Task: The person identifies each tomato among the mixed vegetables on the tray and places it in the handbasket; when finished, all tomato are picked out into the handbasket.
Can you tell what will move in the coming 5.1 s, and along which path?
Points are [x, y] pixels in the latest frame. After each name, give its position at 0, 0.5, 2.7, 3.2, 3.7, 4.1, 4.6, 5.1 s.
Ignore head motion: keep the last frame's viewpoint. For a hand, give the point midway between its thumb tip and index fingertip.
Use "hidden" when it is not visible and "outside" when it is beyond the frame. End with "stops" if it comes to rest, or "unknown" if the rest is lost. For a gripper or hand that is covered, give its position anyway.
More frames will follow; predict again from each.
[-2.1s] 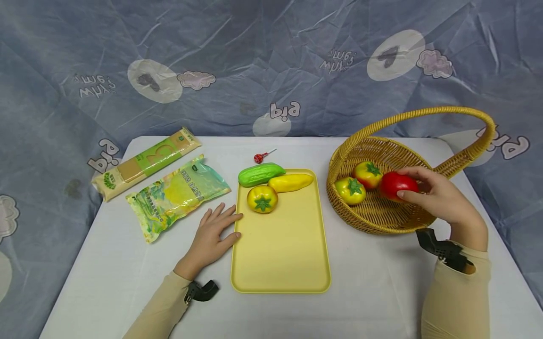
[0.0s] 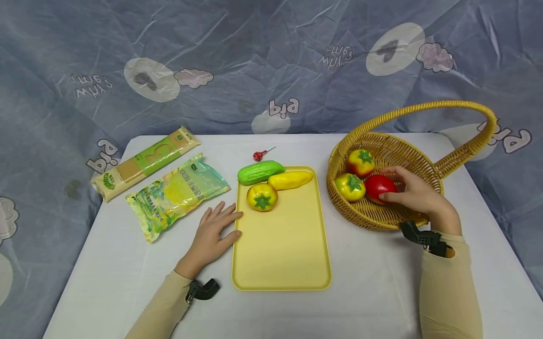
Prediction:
right hand: [386, 184] [382, 182] [382, 177] [385, 175] [390, 174] [392, 168] [365, 182] [334, 199]

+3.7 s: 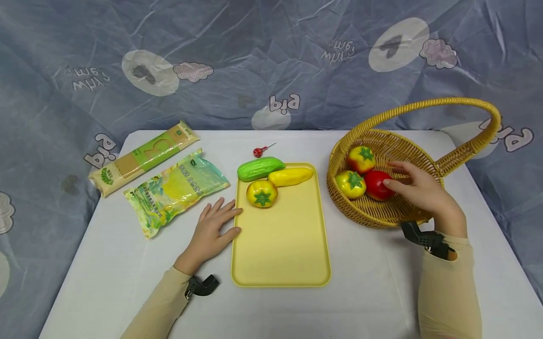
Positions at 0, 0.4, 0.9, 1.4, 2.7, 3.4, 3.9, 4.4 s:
right hand: [391, 172] [394, 167] [367, 180] [335, 197] [275, 205] [267, 206] stops

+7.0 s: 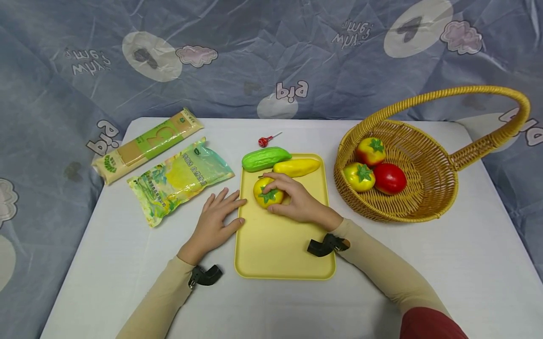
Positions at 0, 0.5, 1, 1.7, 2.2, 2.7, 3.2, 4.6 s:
yellow-red tomato with green stem: [269, 192] [269, 193] [269, 193] [271, 194] [298, 188] [346, 188] [389, 180] [423, 160]
right hand: [272, 202] [271, 203] [272, 203] [273, 205] [302, 200] [351, 201] [393, 192] [427, 156]

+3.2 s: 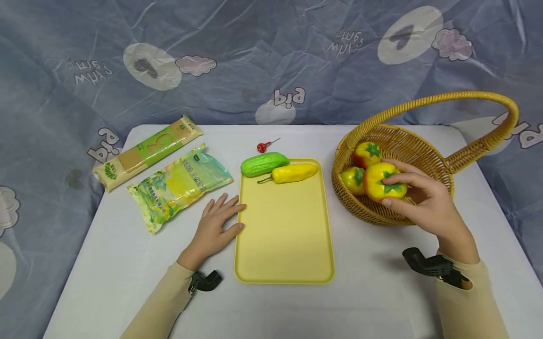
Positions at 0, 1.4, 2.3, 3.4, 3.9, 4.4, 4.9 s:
yellow-red tomato with green stem: [385, 183] [419, 162] [415, 166] [392, 167] stops
right hand: [389, 194] [422, 158] [418, 160] [411, 172] [412, 166] [405, 166] unknown

